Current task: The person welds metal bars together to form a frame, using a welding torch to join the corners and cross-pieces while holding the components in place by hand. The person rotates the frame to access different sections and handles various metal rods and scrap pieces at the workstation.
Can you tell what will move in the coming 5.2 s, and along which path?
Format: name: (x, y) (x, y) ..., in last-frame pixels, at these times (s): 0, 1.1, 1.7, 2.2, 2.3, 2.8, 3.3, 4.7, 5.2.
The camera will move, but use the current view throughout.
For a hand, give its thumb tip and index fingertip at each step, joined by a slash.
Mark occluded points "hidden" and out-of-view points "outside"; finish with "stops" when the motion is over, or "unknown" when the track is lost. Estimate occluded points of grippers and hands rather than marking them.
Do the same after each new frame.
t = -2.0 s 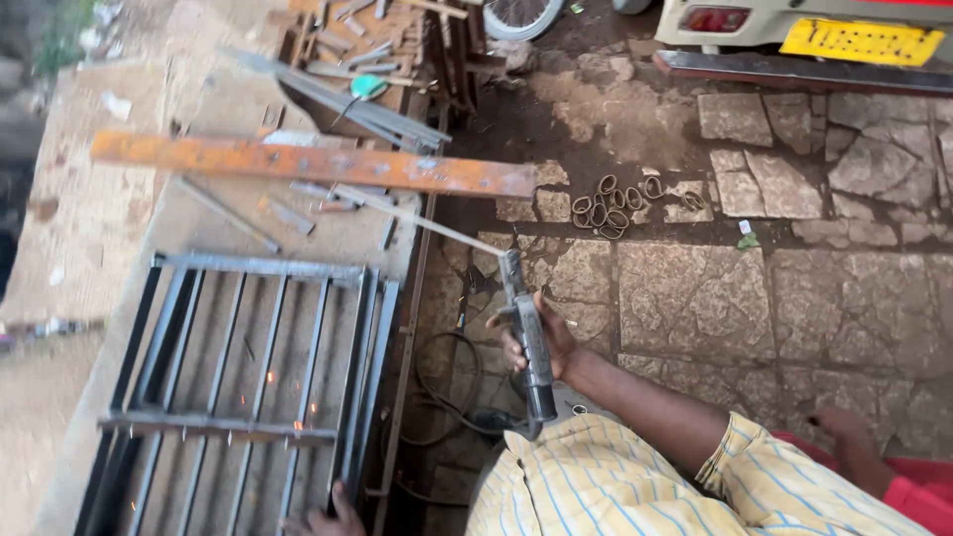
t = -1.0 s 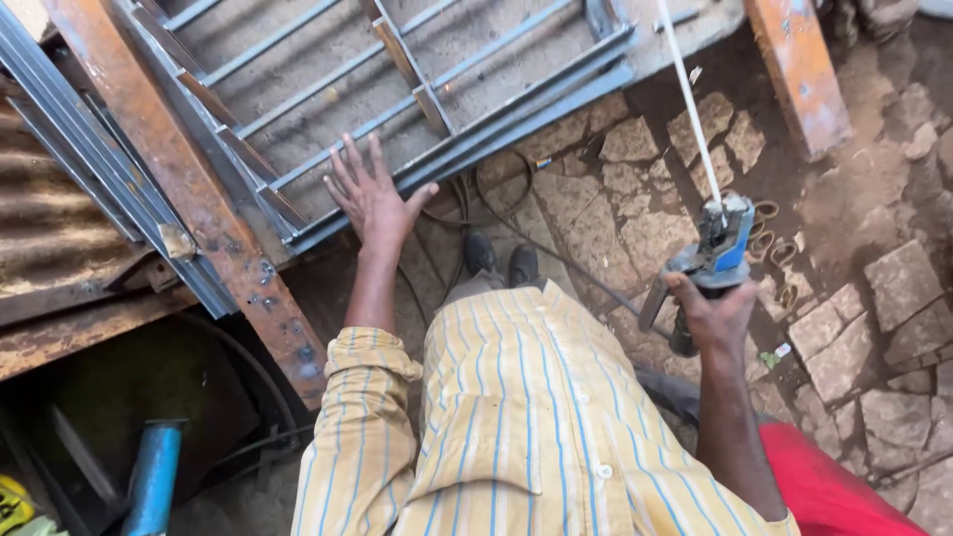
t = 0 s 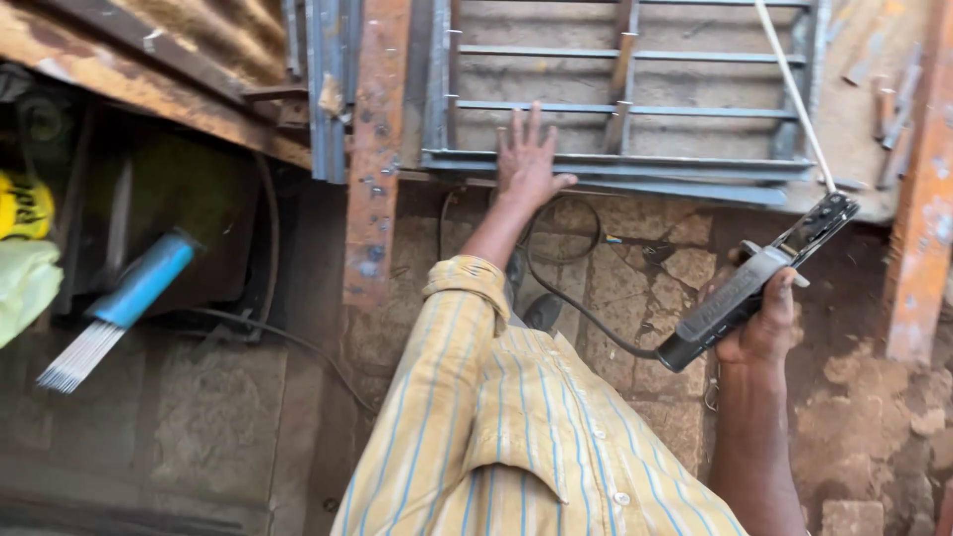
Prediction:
blue and black welding electrode holder with rod: (756, 280) (577, 143) (558, 138) (557, 139) (557, 140) (557, 134) (557, 133) (556, 170) (555, 166)
left hand: (574, 185)/(553, 127) (503, 186)/(497, 185) (498, 194)/(490, 197) (496, 194)/(488, 201) (496, 193)/(487, 200) (492, 193)/(484, 203) (492, 190)/(486, 197) (501, 169)/(494, 178) (502, 167)/(493, 178)
right hand: (797, 279)/(747, 257) (593, 119)/(570, 131) (558, 119)/(551, 133) (566, 113)/(548, 131) (568, 112)/(547, 132) (575, 101)/(540, 127) (585, 98)/(537, 126) (569, 147)/(549, 157) (573, 139)/(540, 155)

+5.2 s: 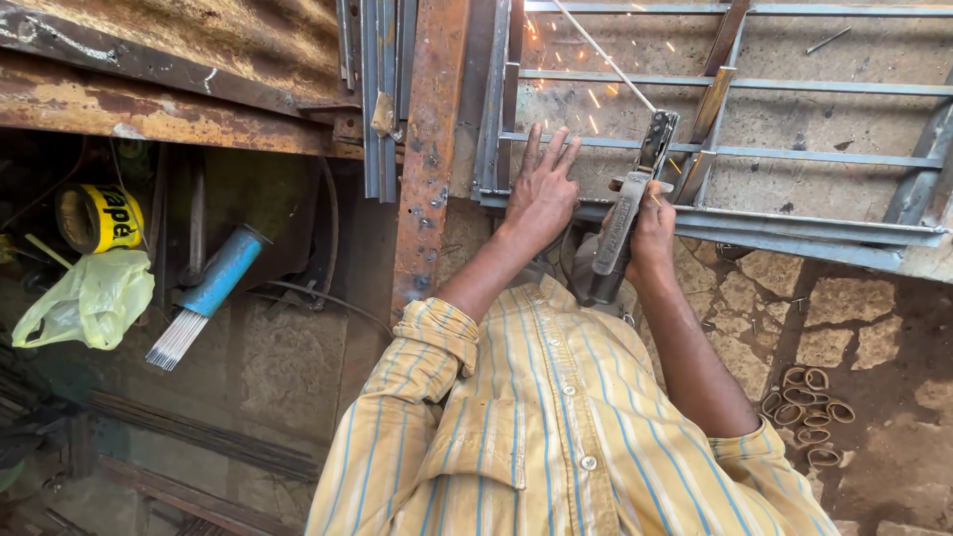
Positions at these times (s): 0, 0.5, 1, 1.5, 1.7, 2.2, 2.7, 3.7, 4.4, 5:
blue and black welding electrode holder with rod: (631, 205) (630, 205) (632, 202) (649, 214) (645, 238) (636, 245) (626, 244) (624, 237) (636, 221) (641, 249)
left hand: (572, 195)/(560, 204) (574, 189)/(563, 197) (561, 195)/(562, 190) (575, 201)/(580, 173) (580, 207)/(581, 167) (579, 210)/(579, 163) (573, 206)/(575, 159) (565, 210)/(577, 150) (577, 217)/(592, 158) (581, 222)/(589, 154)
right hand: (656, 183)/(616, 187) (666, 178)/(609, 186) (669, 174)/(608, 183) (667, 206)/(635, 202) (659, 234)/(641, 237) (648, 234)/(633, 234) (651, 231)/(609, 228) (652, 215)/(607, 221) (662, 204)/(625, 209) (644, 243)/(634, 241)

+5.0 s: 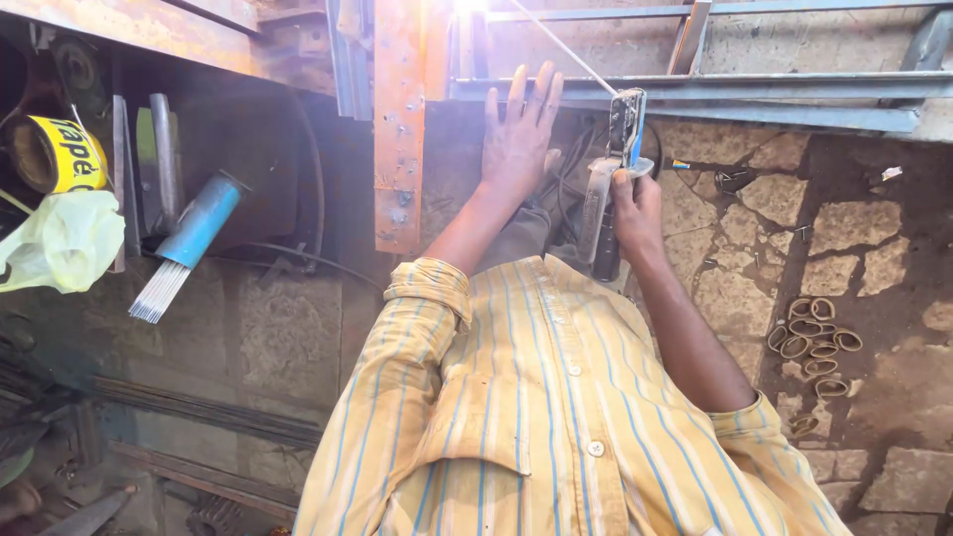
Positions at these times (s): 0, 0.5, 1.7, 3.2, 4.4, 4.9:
blue and black welding electrode holder with rod: (615, 179) (613, 179) (611, 181) (608, 202) (620, 207) (621, 210)
left hand: (552, 153)/(556, 72) (556, 158)/(554, 71) (552, 153)/(556, 72) (558, 133)/(547, 67) (496, 201)/(458, 154) (428, 208)/(364, 168)
right hand: (617, 171)/(608, 171) (618, 169)/(605, 176) (618, 169)/(598, 173) (599, 214)/(603, 205) (612, 212)/(609, 206) (613, 213)/(605, 206)

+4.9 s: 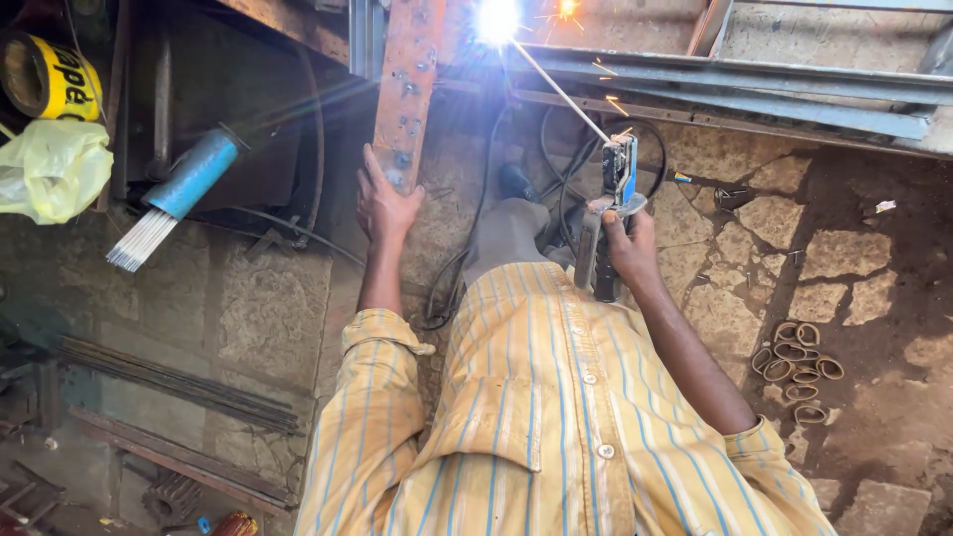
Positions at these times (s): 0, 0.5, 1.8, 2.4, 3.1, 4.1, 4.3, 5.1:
blue and black welding electrode holder with rod: (614, 208) (623, 196) outside outside outside outside outside (626, 29)
left hand: (421, 192)/(360, 145) (394, 157)/(322, 113) (360, 31)/outside (352, 19)/outside (355, 14)/outside (361, 15)/outside (359, 8)/outside outside
right hand: (605, 211)/(598, 204) (620, 197)/(617, 183) (620, 30)/outside (620, 19)/outside (621, 27)/outside (622, 5)/outside (621, 1)/outside (595, 81)/(673, 34)

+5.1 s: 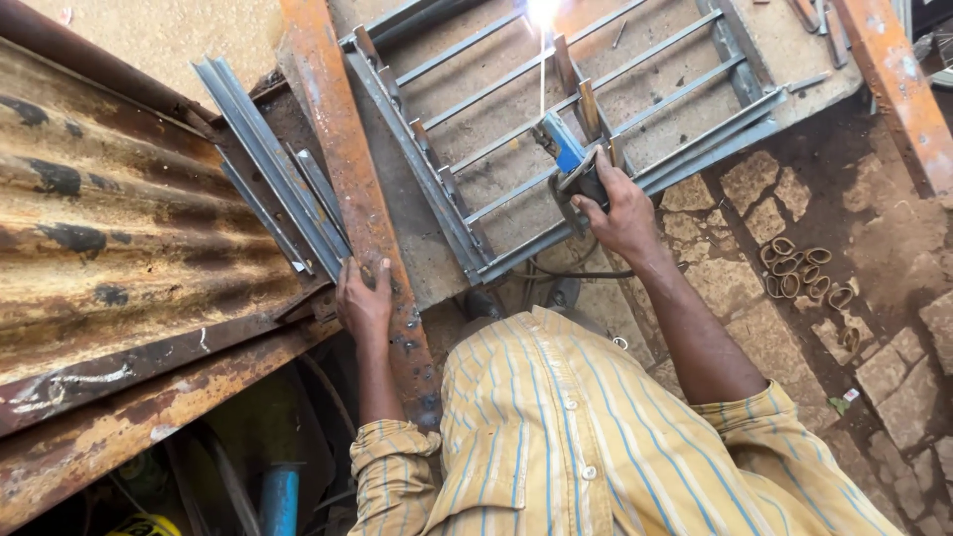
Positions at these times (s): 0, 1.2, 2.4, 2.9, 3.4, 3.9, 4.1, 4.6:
blue and black welding electrode holder with rod: (572, 164) (577, 148) (576, 145) (607, 169) (613, 185) (603, 195) (600, 188) (601, 181)
left hand: (387, 263)/(349, 261) (537, 245)/(506, 203) (550, 241)/(544, 201) (544, 189)/(519, 137) (547, 189)/(508, 146) (569, 208)/(523, 155) stops
right hand: (577, 202)/(603, 146) (577, 187)/(607, 132) (578, 179)/(608, 128) (606, 210)/(644, 153) (610, 227)/(648, 172) (602, 236)/(634, 178) (600, 228)/(631, 173) (602, 220)/(634, 167)

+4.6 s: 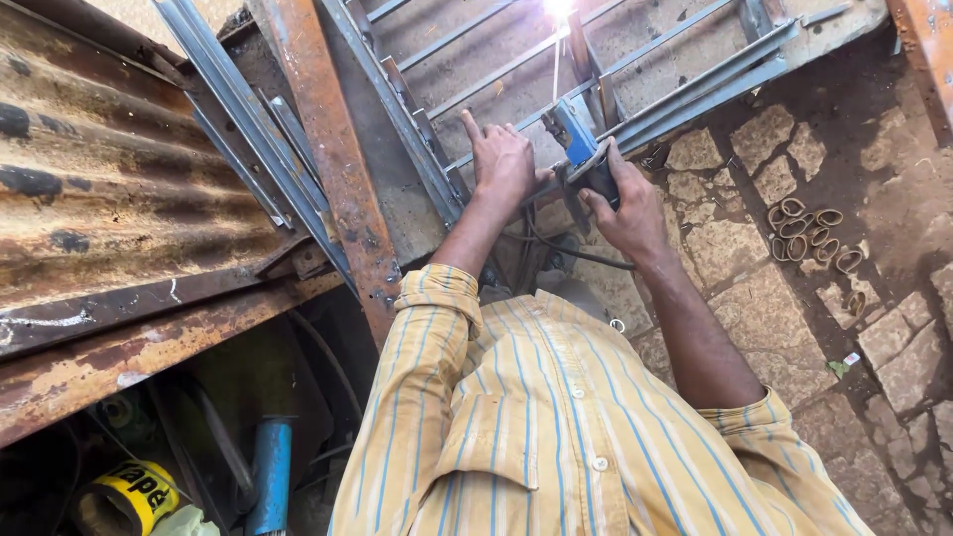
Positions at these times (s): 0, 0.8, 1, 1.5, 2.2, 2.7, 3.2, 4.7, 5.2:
blue and black welding electrode holder with rod: (582, 153) (578, 154) (575, 158) (575, 160) (577, 163) (602, 192) stops
right hand: (584, 195)/(616, 138) (582, 198)/(610, 138) (581, 200)/(610, 140) (581, 202)/(611, 142) (580, 202)/(606, 143) (598, 234)/(632, 179) stops

